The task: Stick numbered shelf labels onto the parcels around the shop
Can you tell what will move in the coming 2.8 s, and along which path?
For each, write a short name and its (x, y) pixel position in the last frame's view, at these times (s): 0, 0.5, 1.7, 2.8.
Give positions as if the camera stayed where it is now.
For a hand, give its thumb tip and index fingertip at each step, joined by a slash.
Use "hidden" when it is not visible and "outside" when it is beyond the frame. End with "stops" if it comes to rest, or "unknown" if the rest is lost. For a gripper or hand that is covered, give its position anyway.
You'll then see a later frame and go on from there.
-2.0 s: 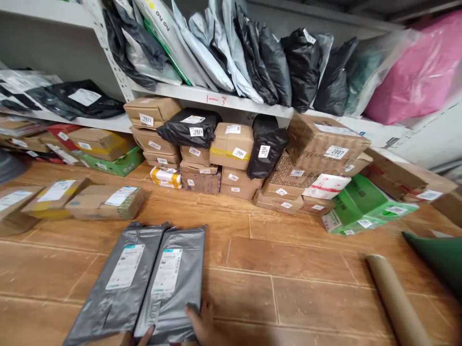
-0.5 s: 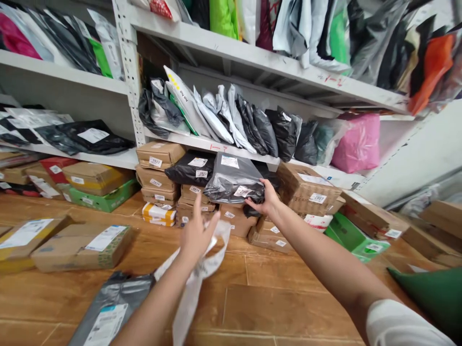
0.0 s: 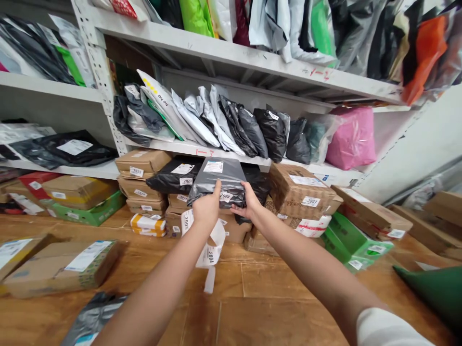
gray plastic-wrapped flat parcel: (219, 181) (220, 177) (217, 170) (222, 166)
white strip of numbered labels: (208, 245) (199, 237) (175, 207) (199, 217)
left hand: (218, 202)/(216, 180) (217, 195)/(222, 180) (212, 188)/(220, 180) (217, 178)/(224, 169)
right hand: (240, 182)/(235, 192) (242, 184)/(237, 195) (238, 180)/(232, 186) (242, 170)/(240, 178)

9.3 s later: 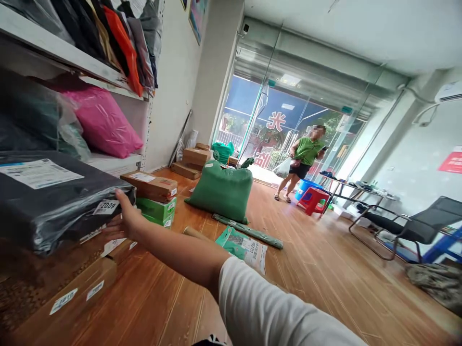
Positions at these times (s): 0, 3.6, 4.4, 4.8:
gray plastic-wrapped flat parcel: (58, 197) (151, 178) stops
right hand: (123, 191)/(123, 204) (170, 104)/(166, 118) unknown

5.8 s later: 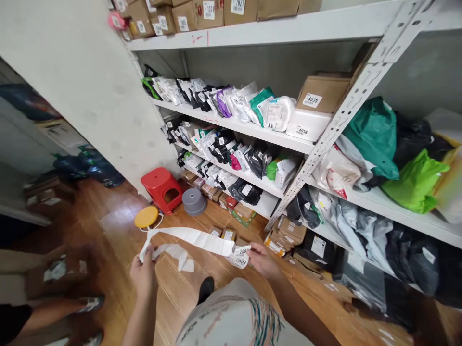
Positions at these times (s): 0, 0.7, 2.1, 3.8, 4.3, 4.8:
white strip of numbered labels: (199, 241) (178, 221) (225, 203) hidden (196, 193) (179, 177)
left hand: (151, 247)/(150, 250) (155, 215)/(152, 215) (202, 194)/(204, 194) unknown
right hand: (248, 253)/(246, 249) (192, 261)/(196, 261) (242, 199)/(237, 204) unknown

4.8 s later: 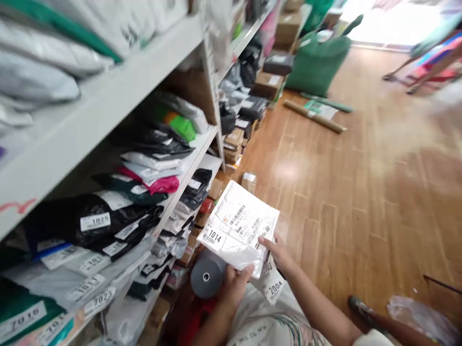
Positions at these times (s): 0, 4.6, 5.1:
white strip of numbered labels: (271, 283) hidden outside
white mailer numbered 1014: (240, 228) outside outside
left hand: (254, 267)/(253, 256) outside outside

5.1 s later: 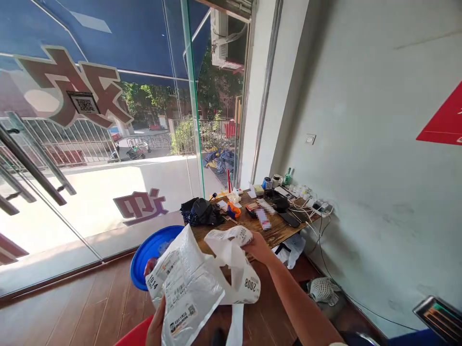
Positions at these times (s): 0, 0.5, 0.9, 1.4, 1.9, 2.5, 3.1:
white strip of numbered labels: (235, 259) (222, 193) (232, 196) stops
white mailer numbered 1014: (185, 285) (191, 228) (219, 212) (233, 216) (224, 215) (214, 220) (215, 215)
smartphone: (263, 219) (263, 219) (263, 219) (262, 213) (258, 196) (244, 203) (243, 207)
left hand: (169, 289)/(185, 275) (178, 229)/(187, 226) (218, 213)/(220, 212) (228, 216)/(228, 214) (220, 219)/(217, 215) (209, 223)/(209, 217) (209, 221)/(211, 211)
right hand: (236, 246)/(235, 241) (232, 179)/(233, 176) (245, 188)/(246, 186) (262, 212)/(267, 209) (267, 189)/(259, 187) (250, 194)/(247, 190) (248, 197)/(245, 193)

